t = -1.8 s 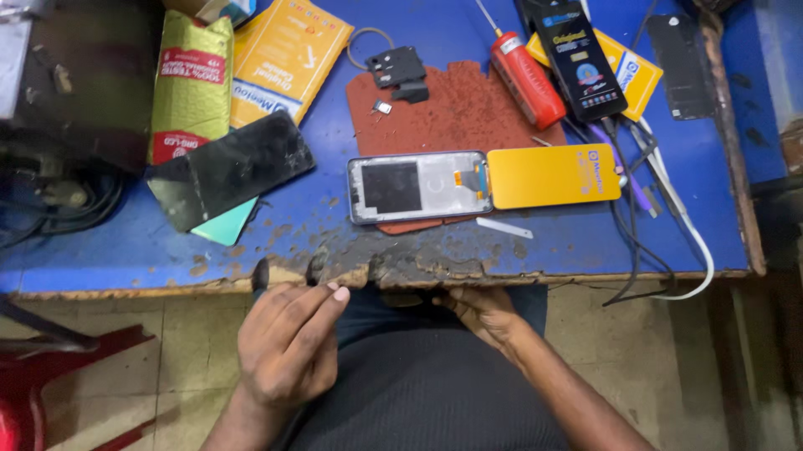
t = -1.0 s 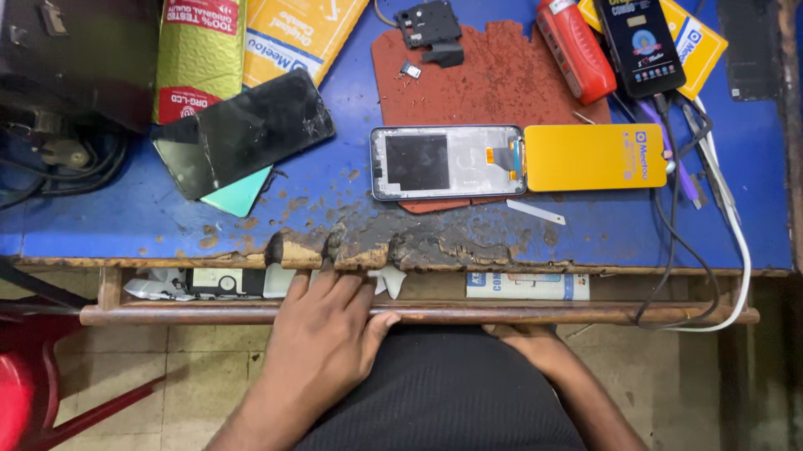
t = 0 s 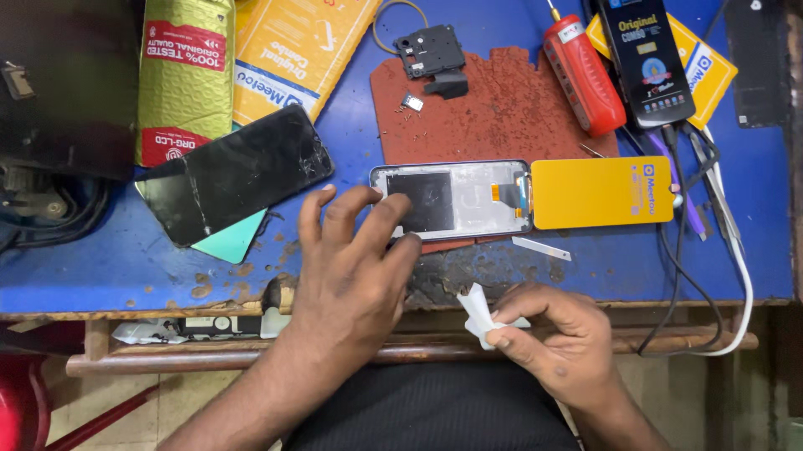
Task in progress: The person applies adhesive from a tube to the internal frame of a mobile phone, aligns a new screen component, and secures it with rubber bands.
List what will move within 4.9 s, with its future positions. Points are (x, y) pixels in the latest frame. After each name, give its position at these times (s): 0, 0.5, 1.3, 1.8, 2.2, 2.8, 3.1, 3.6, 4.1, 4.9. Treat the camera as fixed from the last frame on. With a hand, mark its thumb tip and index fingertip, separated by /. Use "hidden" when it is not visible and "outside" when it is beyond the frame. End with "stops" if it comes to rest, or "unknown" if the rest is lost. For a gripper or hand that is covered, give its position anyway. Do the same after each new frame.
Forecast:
wooden drawer: (417, 346) (417, 346) (417, 346) (417, 346) (417, 346) (417, 346) (417, 346) (417, 346) (401, 352) hidden
white tissue: (483, 317) (541, 317) (376, 205) (375, 205) (374, 206) (373, 211) (431, 226) (433, 332) (411, 320) hidden
left hand: (398, 267)/(409, 247) (317, 244)/(307, 226) (376, 244)/(349, 148) (377, 244)/(348, 145) (377, 244)/(348, 145) (377, 244)/(348, 146) (381, 246)/(344, 146) (344, 225)/(330, 174) (311, 332)/(324, 311) (323, 258)/(329, 232)
right hand: (495, 334)/(500, 321) (555, 305)/(568, 305) (389, 216)/(377, 198) (388, 225)/(376, 196) (387, 222)/(374, 192) (387, 222)/(374, 195) (435, 217)/(432, 210) (445, 347)/(449, 336) (467, 362)/(472, 345) (545, 290)/(547, 282)

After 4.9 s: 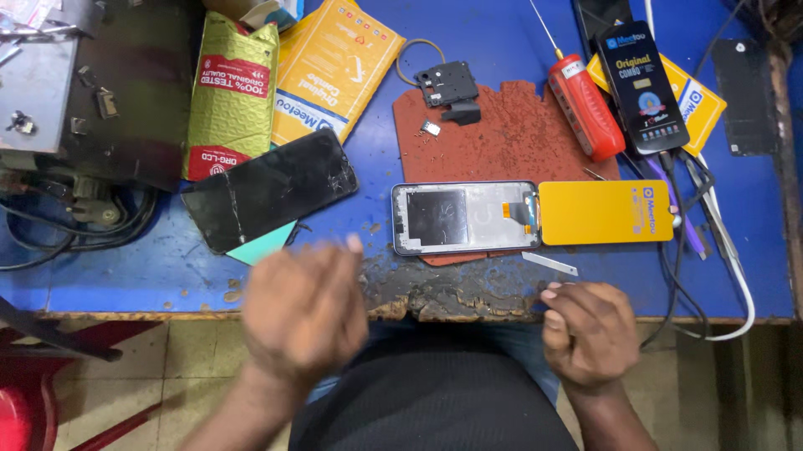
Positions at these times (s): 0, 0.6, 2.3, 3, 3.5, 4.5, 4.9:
black and white adhesive tube: hidden hidden hidden (410, 262) (552, 249) (575, 201) (497, 194)
small black tube cap: hidden hidden hidden (308, 261) (477, 240) (332, 225) hidden
left hand: (345, 266)/(353, 241) (183, 295)/(201, 256) outside (328, 287)/(336, 251) (483, 240)/(467, 235) (340, 214)/(333, 220) (427, 245)/(427, 228)
right hand: (550, 299)/(552, 293) (555, 279)/(557, 277) unknown

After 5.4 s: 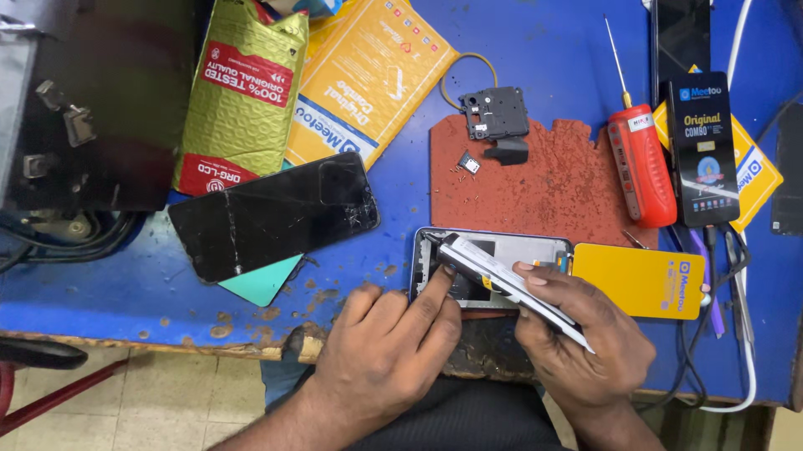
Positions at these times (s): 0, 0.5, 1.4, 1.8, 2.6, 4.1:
black and white adhesive tube: (512, 287) (513, 287) (516, 289) (518, 290) (527, 290) (593, 295)
right hand: (526, 291)/(537, 276) (523, 293)/(536, 275) (525, 292)/(542, 277) (528, 293)/(545, 278) (538, 294)/(554, 280) (611, 294)/(629, 287)

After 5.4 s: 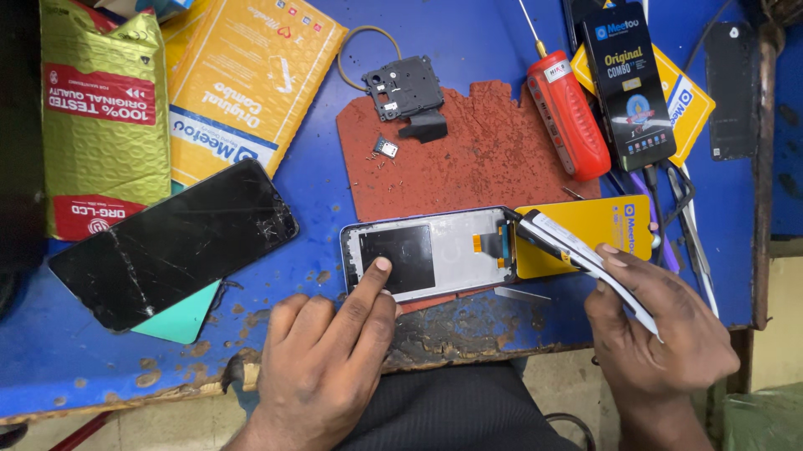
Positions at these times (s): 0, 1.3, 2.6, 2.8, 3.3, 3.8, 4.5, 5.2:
black and white adhesive tube: (587, 264) (449, 272) (444, 286) (445, 287) (445, 291) (449, 297) (449, 301) (450, 310)
left hand: (377, 315)/(380, 298) (346, 327)/(338, 310) (351, 323)/(343, 303) stops
right hand: (608, 264)/(621, 261) (466, 272)/(471, 256) (458, 281)/(468, 267) (457, 284)/(468, 269) (456, 290)/(470, 274) (460, 295)/(474, 279) (461, 300)/(473, 287) (460, 307)/(475, 294)

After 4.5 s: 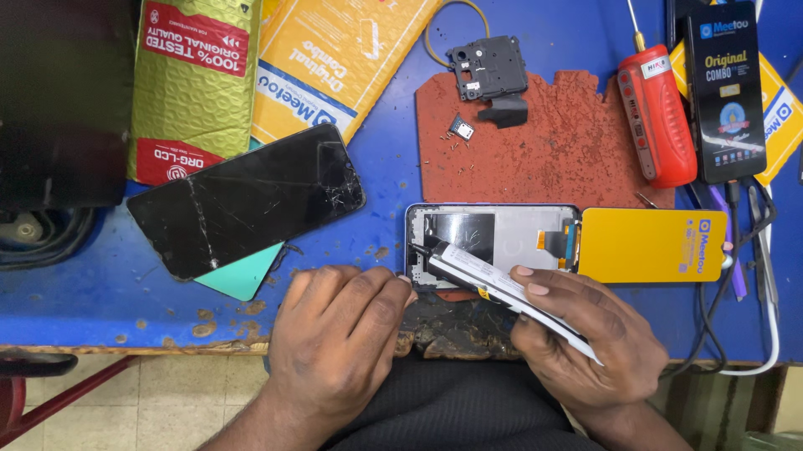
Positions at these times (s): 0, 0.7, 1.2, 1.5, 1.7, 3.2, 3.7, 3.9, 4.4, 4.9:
black and white adhesive tube: (511, 293) (511, 302) (512, 311) (513, 312) (513, 313) (516, 299) (523, 277) (531, 276) (561, 272) (599, 270)
right hand: (522, 293)/(541, 282) (520, 301)/(543, 289) (520, 309)/(544, 298) (518, 314)/(544, 300) (521, 313)/(544, 299) (528, 307)/(533, 281) (549, 289)/(532, 254) (556, 286)/(542, 249) (590, 287)/(565, 247) (625, 281)/(607, 245)

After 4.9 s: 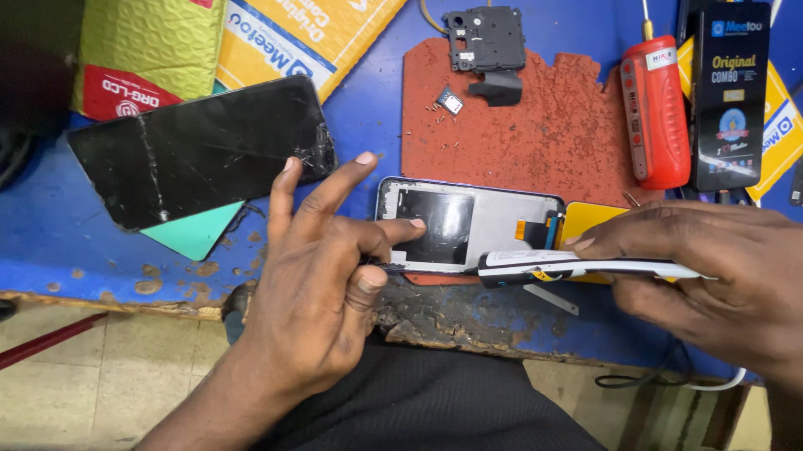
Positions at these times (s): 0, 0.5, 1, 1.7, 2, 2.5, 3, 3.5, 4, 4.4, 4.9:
black and white adhesive tube: (587, 267) (621, 272) (646, 271) (749, 270) outside outside outside (683, 254) (659, 233) (651, 219) (656, 196)
small black tube cap: (391, 268) (385, 268) (377, 267) (447, 195) (475, 167) (518, 124) stops
new phone screen with yellow backing: (596, 223) (596, 223) (596, 223) (596, 223) (596, 223) (617, 248) (570, 214) (441, 230) (444, 231) (444, 232) (446, 238)
left hand: (382, 264)/(384, 254) (383, 263)/(378, 253) (379, 259)/(371, 255) (456, 247)/(438, 225) (575, 152)/(589, 135) (643, 307)/(690, 257) (634, 306)/(724, 172) (556, 297)/(542, 151) (546, 289)/(536, 146) stops
right hand: (612, 281)/(599, 241) (645, 281)/(629, 246) (669, 278)/(649, 250) (730, 290)/(736, 233) outside outside outside (708, 258)/outside (673, 235)/(777, 206) (656, 226)/(752, 191) (650, 198)/(760, 163)

